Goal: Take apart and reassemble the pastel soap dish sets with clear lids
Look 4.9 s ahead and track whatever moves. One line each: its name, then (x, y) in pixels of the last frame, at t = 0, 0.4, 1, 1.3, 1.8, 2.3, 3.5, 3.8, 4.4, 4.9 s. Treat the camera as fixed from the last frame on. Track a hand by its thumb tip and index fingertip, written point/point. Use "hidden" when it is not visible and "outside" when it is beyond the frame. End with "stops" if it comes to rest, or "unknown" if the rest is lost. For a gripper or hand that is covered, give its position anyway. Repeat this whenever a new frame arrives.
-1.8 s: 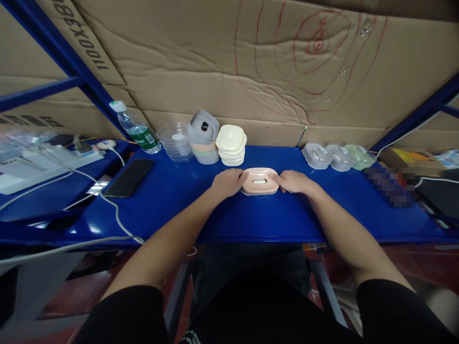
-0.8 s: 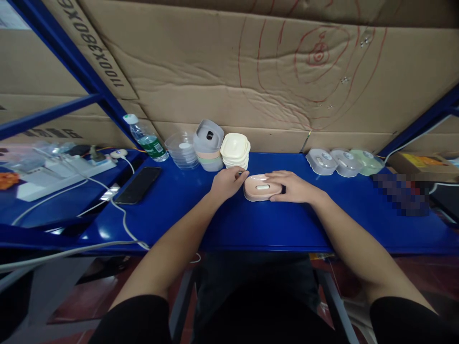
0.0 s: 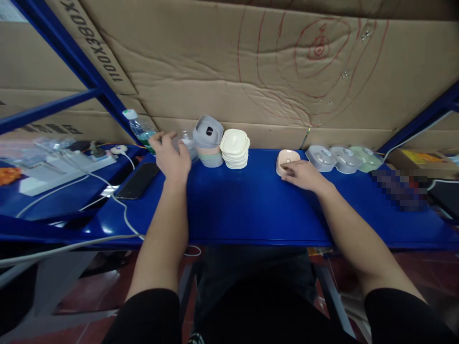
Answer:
pink soap dish: (287, 162) (274, 176) (268, 189) (268, 189) (265, 188) (265, 188) (289, 162) (299, 158) stops
clear plastic lid: (184, 141) (180, 141) (234, 157) (269, 167) (266, 182) (264, 183) (289, 159) (299, 156) stops
cream soap dish base: (235, 141) (235, 141) (235, 141) (235, 141) (235, 141) (235, 141) (234, 142) (234, 142) (241, 143) (265, 168)
left hand: (183, 145)/(177, 134) (188, 152)/(181, 147) unknown
right hand: (283, 178)/(280, 169) (272, 184)/(270, 174) (274, 177)/(271, 153) (273, 183)/(275, 146) (265, 195)/(269, 166) (261, 194)/(267, 172) (281, 171)/(290, 153) (268, 181)/(267, 165) (269, 176)/(272, 156) (279, 164)/(278, 158)

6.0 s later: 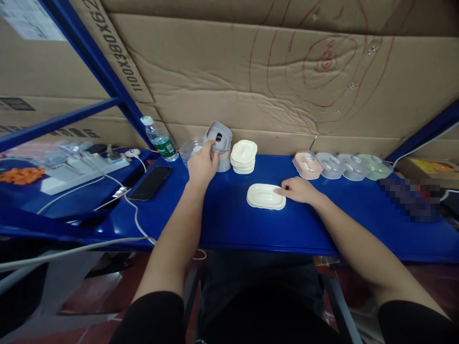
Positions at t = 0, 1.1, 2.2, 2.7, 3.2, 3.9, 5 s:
gray soap dish body: (219, 138) (271, 180) (265, 194) (264, 194) (264, 194) (262, 194) (264, 190)
clear plastic lid: (190, 149) (190, 149) (193, 149) (193, 151) (168, 134) (266, 176) (265, 186)
left hand: (217, 153)/(213, 142) (251, 166)/(254, 172) (201, 147)/(201, 146) (198, 153)/(195, 153) (172, 140)/(177, 141) (252, 165)/(247, 177) (257, 185)/(250, 184)
right hand: (275, 191)/(287, 195) (283, 171)/(290, 183) (271, 187)/(288, 199) (271, 188)/(285, 195) (271, 188)/(285, 196) (273, 198)/(279, 157) (274, 202)/(269, 171)

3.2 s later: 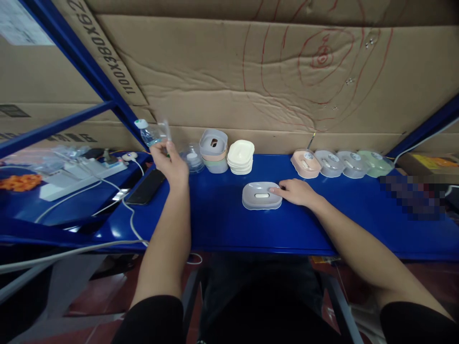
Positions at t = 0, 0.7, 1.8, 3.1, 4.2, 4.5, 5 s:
gray soap dish body: (262, 195) (259, 195) (262, 191) (282, 165) stops
clear plastic lid: (162, 137) (261, 177) (262, 187) (282, 162) stops
cream soap dish base: (241, 153) (241, 153) (241, 153) (240, 152) (267, 190) (260, 196) (260, 195)
left hand: (166, 143)/(172, 144) (247, 167)/(242, 179) (254, 186)/(247, 185) (244, 172)/(241, 159) (257, 205)/(250, 195) (251, 181)/(246, 179) (213, 158)/(211, 153)
right hand: (269, 189)/(284, 196) (271, 199)/(275, 158) (271, 202)/(266, 171) (278, 175)/(279, 164) (278, 177)/(278, 179) (270, 195)/(267, 186) (269, 195)/(266, 185)

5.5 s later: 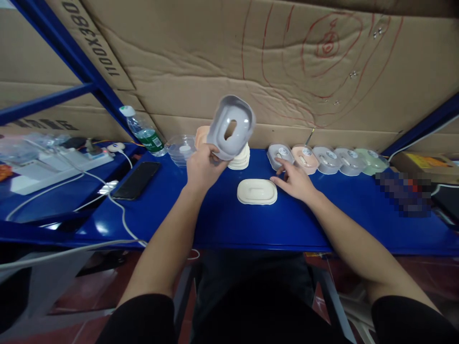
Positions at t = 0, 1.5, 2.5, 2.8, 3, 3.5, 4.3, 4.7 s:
gray soap dish body: (231, 127) (256, 190) stops
clear plastic lid: (181, 149) (181, 149) (171, 112) (257, 167) (258, 174) (258, 185) stops
left hand: (228, 158)/(215, 152) (217, 150)/(217, 152) (169, 132)/(183, 142) (234, 153)/(234, 163) (241, 158)/(243, 167) (249, 171)/(246, 175) (253, 173)/(248, 184) (252, 175)/(248, 181)
right hand: (271, 178)/(273, 159) (264, 185)/(281, 195) (268, 179)/(273, 177) (266, 185)/(273, 150) (264, 192)/(267, 156) (266, 203)/(262, 168) (267, 209)/(260, 170) (265, 205)/(261, 166)

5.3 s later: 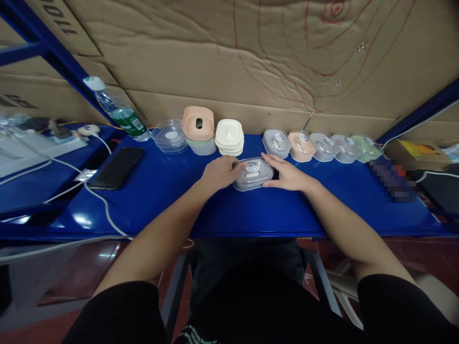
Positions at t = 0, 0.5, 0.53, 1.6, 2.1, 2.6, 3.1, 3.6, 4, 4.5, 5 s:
gray soap dish body: (252, 175) (255, 166) (255, 166) (253, 143) stops
clear plastic lid: (252, 171) (255, 162) (255, 163) (253, 140) stops
cream soap dish base: (229, 133) (229, 133) (229, 133) (228, 134) (238, 138) (260, 167) (253, 183) (252, 182) (252, 184) (252, 184) hidden
pink soap dish body: (198, 123) (198, 123) (198, 123) (198, 123) (198, 123) (198, 123) (198, 123) (197, 111) (247, 131) (256, 166) (252, 180)
left hand: (246, 163)/(238, 170) (248, 161)/(236, 178) (248, 162)/(237, 177) (238, 159)/(229, 140) (230, 155)/(226, 147) (245, 183)/(241, 166) (212, 141)/(203, 130) (204, 137)/(192, 130) (235, 156)/(222, 144) (238, 157)/(239, 146) (240, 171)/(236, 174)
right hand: (263, 187)/(258, 153) (258, 182)/(256, 164) (257, 183)/(256, 165) (255, 184)/(250, 163) (256, 183)/(251, 163) (273, 156)/(269, 155) (264, 177)/(262, 170) (261, 177)/(261, 170) (271, 157)/(282, 133) (270, 157)/(283, 170) (261, 173)/(279, 184)

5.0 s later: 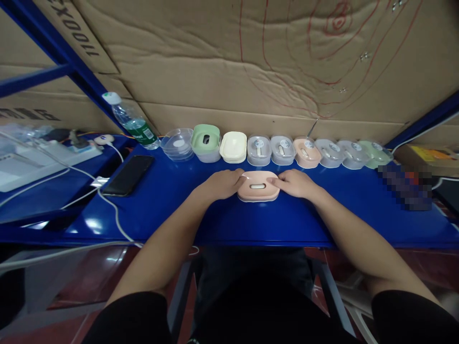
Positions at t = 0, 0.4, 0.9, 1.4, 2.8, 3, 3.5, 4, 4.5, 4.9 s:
pink soap dish body: (257, 186) (258, 186) (257, 186) (257, 187) (257, 188) (257, 189) (262, 182) (277, 181) (332, 186) (366, 184)
clear plastic lid: (177, 143) (177, 143) (175, 142) (172, 142) (256, 184) (256, 184) (262, 178) (278, 178) (334, 183) (368, 181)
left hand: (245, 178)/(241, 180) (245, 171)/(240, 173) (185, 149)/(182, 147) (179, 141)/(174, 141) (247, 175)/(242, 180) (249, 177)/(242, 181) (254, 177)/(243, 180) (250, 171)/(244, 164) (234, 163)/(232, 156) (227, 160)/(226, 154)
right hand: (267, 180)/(284, 191) (266, 179)/(284, 190) (267, 180)/(283, 190) (267, 180)/(281, 189) (267, 204)/(260, 165) (267, 204)/(261, 163) (266, 197)/(258, 169) (279, 197)/(272, 182) (333, 187)/(331, 175) (362, 181)/(370, 173)

